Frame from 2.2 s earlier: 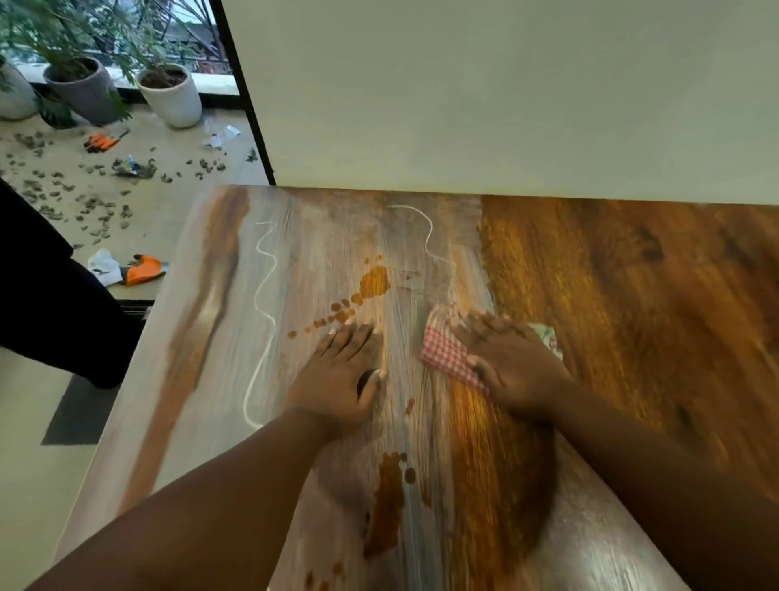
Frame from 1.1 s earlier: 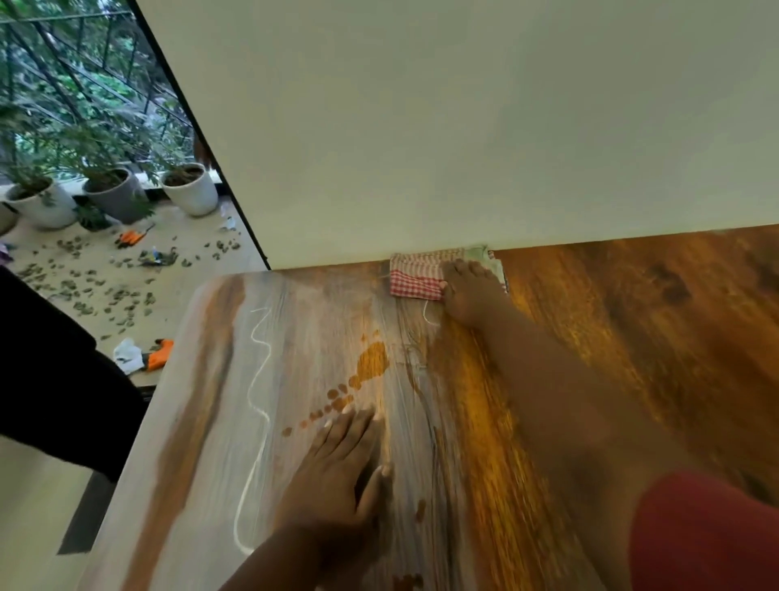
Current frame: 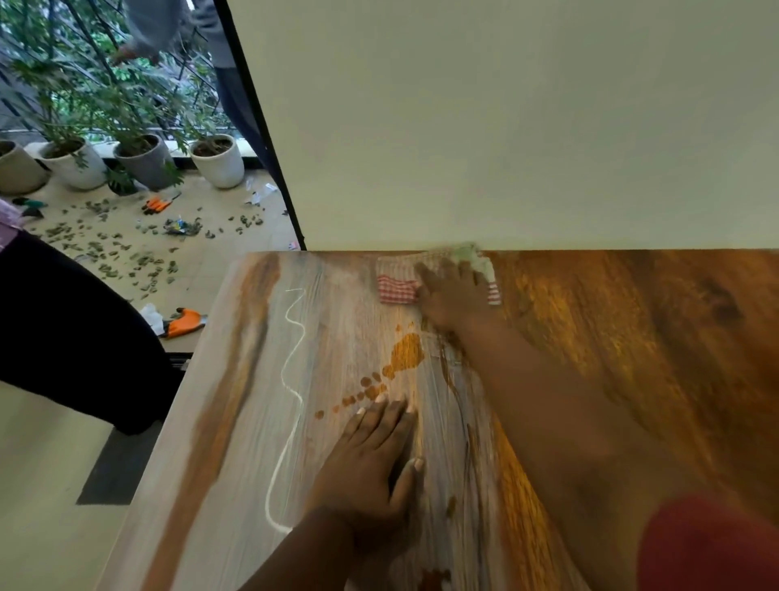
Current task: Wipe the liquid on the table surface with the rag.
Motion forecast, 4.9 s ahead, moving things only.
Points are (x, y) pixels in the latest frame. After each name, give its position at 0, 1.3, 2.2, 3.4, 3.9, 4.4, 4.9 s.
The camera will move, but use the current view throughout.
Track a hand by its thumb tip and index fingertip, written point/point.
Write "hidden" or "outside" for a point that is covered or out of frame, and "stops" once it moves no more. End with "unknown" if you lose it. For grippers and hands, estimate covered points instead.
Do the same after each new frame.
red and green checkered rag: (438, 278) (455, 282) (465, 335) outside outside outside outside
left hand: (419, 455)/(414, 399) (416, 457)/(411, 399) (404, 460)/(405, 400) (372, 527)/(369, 466) outside outside outside
right hand: (423, 286)/(425, 263) (425, 275)/(442, 255) (430, 339)/(445, 310) outside outside outside outside

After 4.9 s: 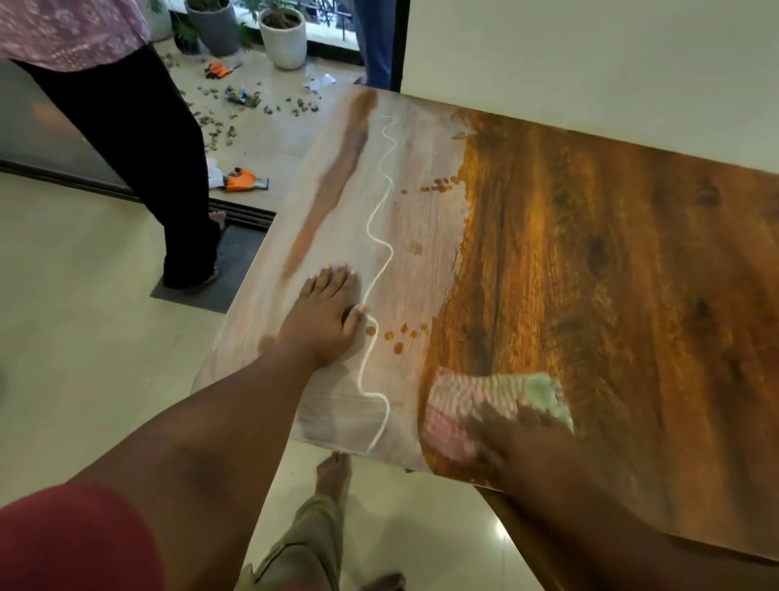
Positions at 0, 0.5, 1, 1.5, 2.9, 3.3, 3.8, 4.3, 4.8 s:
red and green checkered rag: (494, 414) (468, 419) (471, 436) (464, 388) (478, 157) (475, 181) (479, 131) (466, 151) (466, 126)
left hand: (357, 303)/(350, 267) (359, 303)/(351, 267) (359, 304)/(352, 267) (362, 303)/(353, 267) (402, 181)/(388, 152) stops
right hand: (473, 447)/(458, 415) (442, 469)/(432, 421) (423, 453)/(420, 421) (407, 393)/(406, 353) (444, 148)/(449, 123) (441, 180)/(442, 157) (447, 126)/(449, 114) (432, 150)/(435, 132) (432, 119)/(438, 106)

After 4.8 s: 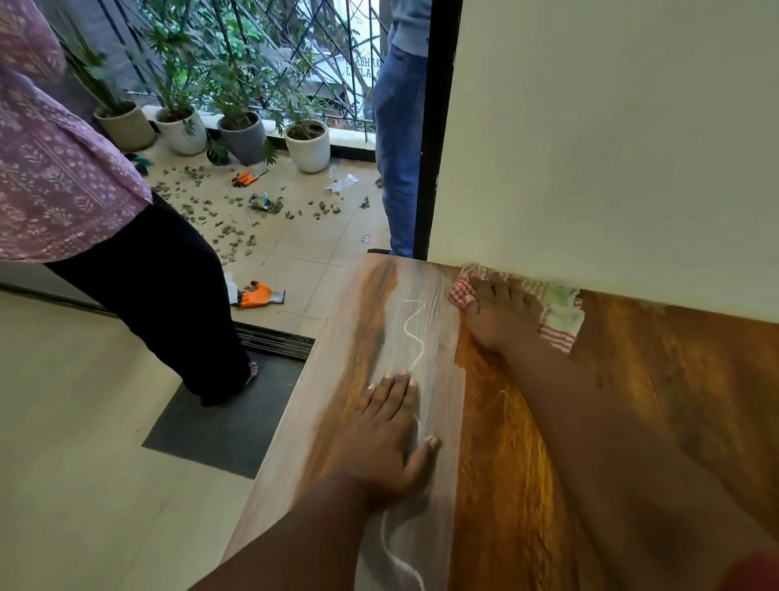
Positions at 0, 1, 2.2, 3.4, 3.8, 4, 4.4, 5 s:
red and green checkered rag: (517, 306) (471, 315) (460, 378) outside outside (447, 560) outside outside
left hand: (436, 435)/(414, 375) (437, 435)/(416, 373) (439, 444)/(408, 370) (332, 502)/(317, 433) (335, 503)/(319, 435) (337, 504)/(319, 436) outside/(276, 573) outside
right hand: (470, 298)/(476, 276) (427, 311)/(428, 284) (413, 371)/(415, 336) outside outside/(374, 558) (380, 551)/(391, 490) outside outside

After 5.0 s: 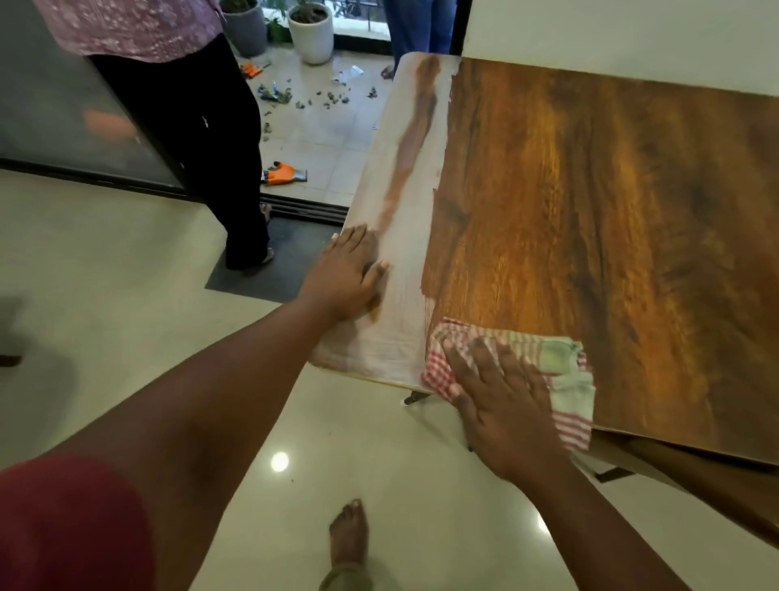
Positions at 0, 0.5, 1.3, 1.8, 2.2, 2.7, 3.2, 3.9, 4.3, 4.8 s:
red and green checkered rag: (511, 378) (475, 379) (458, 351) (437, 357) (439, 349) (446, 248) (446, 212) (456, 170) (460, 126) (460, 77)
left hand: (381, 260)/(367, 227) (380, 256)/(366, 223) (377, 252)/(369, 225) (384, 256)/(370, 227) (385, 259)/(371, 224) (398, 219)/(383, 193) (403, 182)/(388, 158) (411, 131)/(383, 116) stops
right hand: (459, 386)/(451, 341) (421, 390)/(416, 339) (411, 353)/(406, 310) (389, 358)/(389, 336) (384, 356)/(395, 339) (394, 239)/(388, 229) (397, 205)/(396, 188) (413, 168)/(414, 145) (422, 125)/(423, 106) (426, 75)/(426, 60)

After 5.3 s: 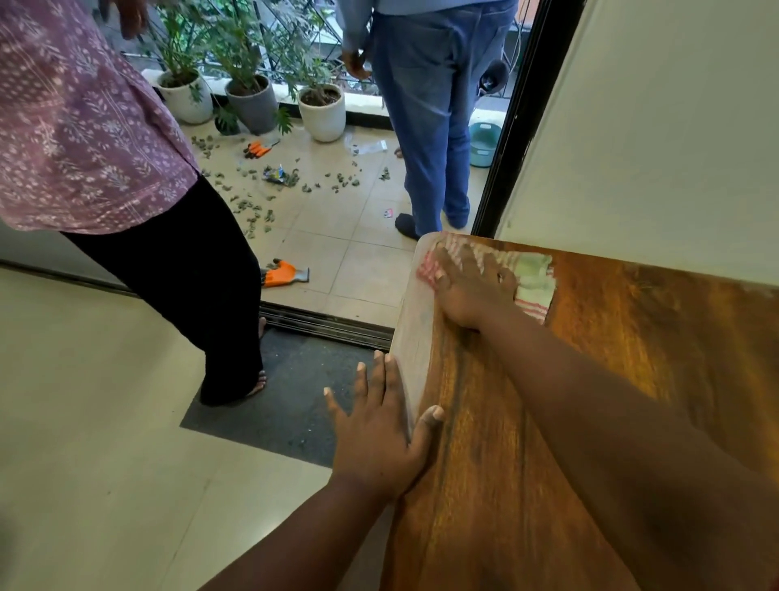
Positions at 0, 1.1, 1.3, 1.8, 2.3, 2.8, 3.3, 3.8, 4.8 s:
red and green checkered rag: (487, 277) (461, 259) (456, 284) (436, 415) outside outside outside outside outside
left hand: (435, 405)/(387, 351) (435, 405)/(388, 352) (435, 406)/(384, 351) (345, 421)/(322, 375) (376, 512)/(379, 432) (384, 559)/(383, 472) outside/(372, 548) outside/(378, 549) outside/(378, 548)
right hand: (439, 272)/(441, 244) (416, 257)/(420, 231) (410, 282)/(414, 253) (374, 411)/(381, 366) outside outside/(356, 569) outside outside outside

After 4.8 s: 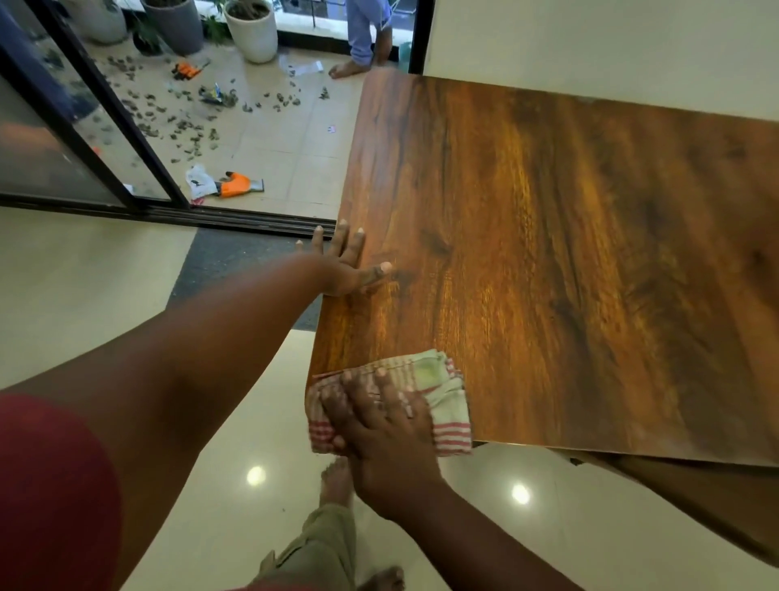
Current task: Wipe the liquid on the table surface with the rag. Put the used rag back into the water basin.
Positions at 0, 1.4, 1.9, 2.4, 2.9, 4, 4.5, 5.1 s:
red and green checkered rag: (389, 405) (533, 433) (586, 560) outside outside outside outside outside
left hand: (391, 268)/(359, 231) (487, 418)/(463, 360) (554, 589)/(501, 496) outside outside outside outside outside
right hand: (341, 440)/(332, 387) (527, 452)/(490, 415) (582, 558)/(551, 519) outside outside outside outside outside

